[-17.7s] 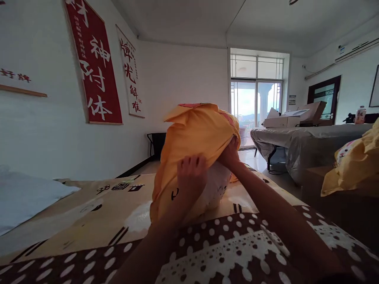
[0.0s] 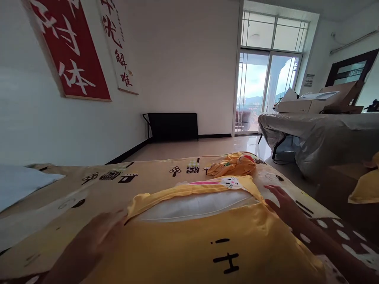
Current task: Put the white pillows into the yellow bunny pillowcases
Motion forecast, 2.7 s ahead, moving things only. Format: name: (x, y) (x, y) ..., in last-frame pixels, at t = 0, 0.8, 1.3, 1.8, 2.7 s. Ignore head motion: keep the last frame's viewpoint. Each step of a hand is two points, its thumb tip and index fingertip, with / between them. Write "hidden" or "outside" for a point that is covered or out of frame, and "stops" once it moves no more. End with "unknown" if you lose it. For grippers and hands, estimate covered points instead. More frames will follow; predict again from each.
yellow bunny pillowcase: (201, 233) (194, 233) (197, 243) (202, 250) (195, 228)
white pillow: (195, 207) (197, 207) (199, 200) (202, 217) (190, 226)
left hand: (125, 219)/(129, 211) (176, 211)/(167, 221) (157, 198)/(153, 209) (153, 233)/(150, 242) (261, 224)/(254, 220)
right hand: (263, 201)/(260, 192) (235, 201)/(240, 206) (244, 196)/(248, 203) (248, 211)/(253, 222) (252, 186)/(245, 182)

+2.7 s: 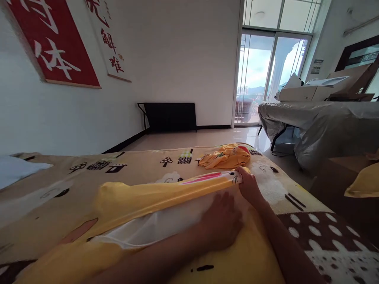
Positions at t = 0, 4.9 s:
yellow bunny pillowcase: (172, 225) (176, 211)
right hand: (240, 180)/(232, 176) (246, 178)/(240, 175)

